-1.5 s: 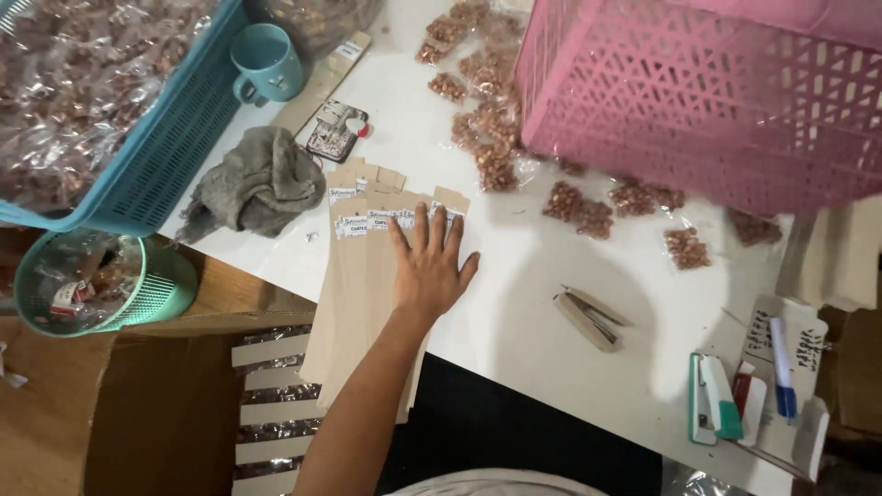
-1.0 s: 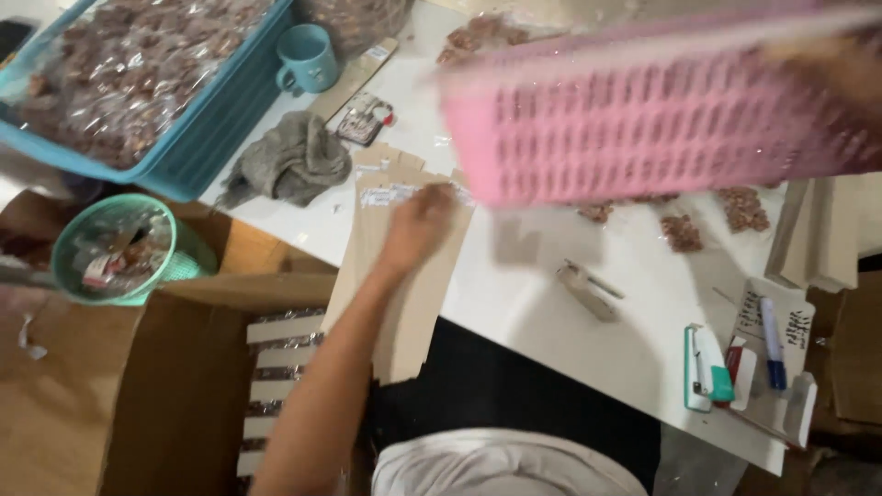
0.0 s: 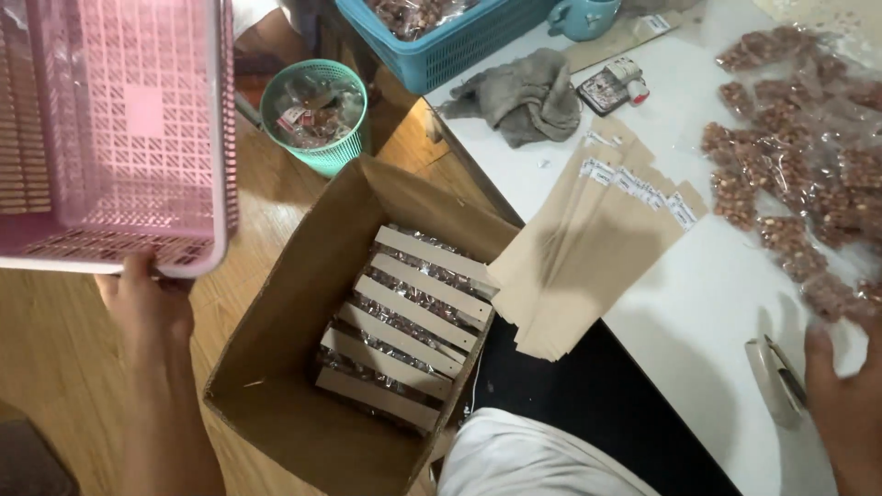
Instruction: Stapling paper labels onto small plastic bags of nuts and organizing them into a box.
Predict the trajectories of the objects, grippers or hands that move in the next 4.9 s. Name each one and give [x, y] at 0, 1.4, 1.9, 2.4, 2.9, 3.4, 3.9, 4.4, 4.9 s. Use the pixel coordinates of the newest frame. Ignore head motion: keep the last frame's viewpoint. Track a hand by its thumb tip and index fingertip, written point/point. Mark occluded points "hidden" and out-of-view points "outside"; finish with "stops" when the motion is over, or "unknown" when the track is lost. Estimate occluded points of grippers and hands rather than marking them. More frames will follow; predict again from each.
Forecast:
pink plastic basket: [117, 131] [314, 101] [338, 115] stops
beige stapler: [776, 379] [763, 357] [760, 355] [802, 299] [714, 161] [783, 41] [790, 104] [838, 209] outside
pile of small nut bags: [806, 158] [806, 158] [806, 158] [806, 158] outside outside outside outside outside
left hand: [160, 256]/[112, 232] [287, 150]/[273, 162] [341, 108]/[325, 89] [687, 255]/[685, 211] [687, 250]/[689, 211] [692, 248]/[690, 205] [690, 250]/[692, 203] [688, 254]/[691, 212] [687, 250]/[687, 211]

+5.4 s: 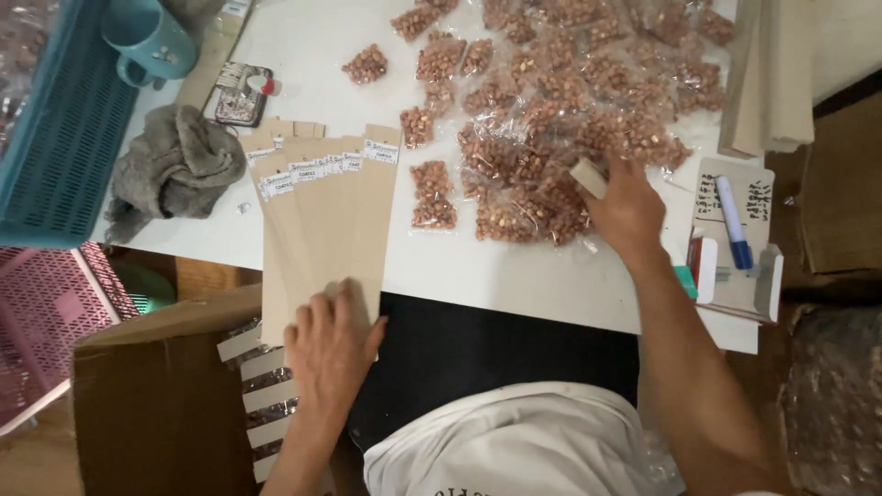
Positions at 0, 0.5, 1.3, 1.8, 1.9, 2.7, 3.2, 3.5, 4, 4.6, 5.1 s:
beige stapler: [591, 179] [579, 154] [557, 191] [478, 197] [483, 186] [476, 157] [423, 142] [494, 121] [439, 166] [414, 141] [469, 157]
long cardboard label strip: hidden [330, 264] [254, 164] [398, 131] [393, 135] [388, 131] [380, 113] [338, 119] [374, 118] [359, 109] [340, 147]
pile of small nut bags: [572, 117] [572, 112] [535, 130] stops
small clear bag of nuts: hidden hidden hidden [434, 263] [431, 262] [429, 237] [400, 220] [397, 229] [408, 241] [407, 232] [418, 256]
small clear bag of nuts: hidden hidden hidden hidden hidden hidden hidden hidden [407, 220] [407, 216] [413, 239]
left hand: [385, 315]/[346, 286] [345, 325]/[322, 328] [321, 300]/[330, 293] [430, 232]/[446, 226] [425, 225]/[441, 217] [414, 211]/[424, 207] [410, 217]/[388, 206] [388, 211]/[389, 225] [371, 187]/[400, 198] [386, 205]/[407, 219] [383, 218]/[377, 217]
right hand: [577, 186]/[602, 154] [577, 162]/[585, 156] [542, 199]/[554, 192] [447, 224]/[455, 189] [451, 211]/[459, 176] [431, 176]/[445, 151] [420, 96]/[413, 152] [477, 126]/[490, 104] [418, 188]/[433, 172] [404, 92]/[391, 103] [466, 178]/[481, 155]

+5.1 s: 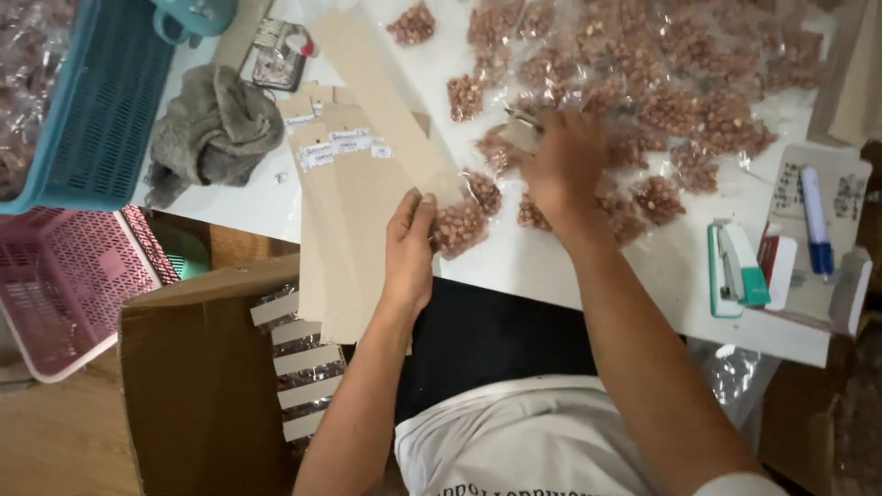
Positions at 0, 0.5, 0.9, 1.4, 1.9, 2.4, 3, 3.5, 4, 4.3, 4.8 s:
beige stapler: [522, 132] [485, 154] [496, 110] [559, 149] [480, 124] [526, 178] [480, 140] [473, 105] [480, 137] [473, 105] [508, 92]
long cardboard label strip: [386, 117] [428, 105] [444, 97] [401, 115] [420, 125] [397, 140] [419, 131] [409, 121] [408, 119] [417, 121] [450, 124]
small clear bag of nuts: [462, 238] [469, 248] [472, 242] [468, 258] [468, 265] [468, 267] [471, 273] [466, 267] [471, 271] [475, 275] [504, 274]
small clear bag of nuts: [458, 220] [467, 236] [466, 240] [465, 244] [466, 252] [462, 251] [467, 257] [465, 252] [468, 255] [472, 261] [501, 259]
small clear bag of nuts: hidden [466, 218] [475, 217] [460, 225] [465, 238] [457, 235] [464, 243] [463, 239] [463, 241] [468, 245] [497, 245]
small clear bag of nuts: hidden hidden hidden [498, 203] [462, 221] [449, 216] [461, 230] [461, 225] [458, 227] [465, 231] [493, 230]
small clear bag of nuts: hidden hidden hidden hidden hidden [538, 207] [458, 212] [458, 208] [453, 211] [462, 217] [489, 216]
small clear bag of nuts: hidden hidden hidden hidden hidden hidden hidden hidden [461, 184] [458, 196] [485, 198]
left hand: [429, 198]/[419, 194] [437, 188]/[462, 198] [463, 218]/[468, 196] [426, 198]/[426, 193] [437, 200]/[437, 237] [423, 196]/[428, 188] [433, 190]/[442, 221] [431, 195]/[430, 227] [409, 177]/[426, 188] [430, 177]/[438, 209] [449, 185]/[467, 193]
right hand: [517, 156]/[536, 131] [463, 173]/[479, 154] [481, 91]/[478, 151] [508, 171]/[510, 157] [451, 117]/[447, 142] [536, 206]/[543, 162] [451, 154]/[468, 160] [470, 121]/[458, 117] [464, 170]/[457, 131] [442, 123]/[449, 106] [509, 106]/[478, 118]

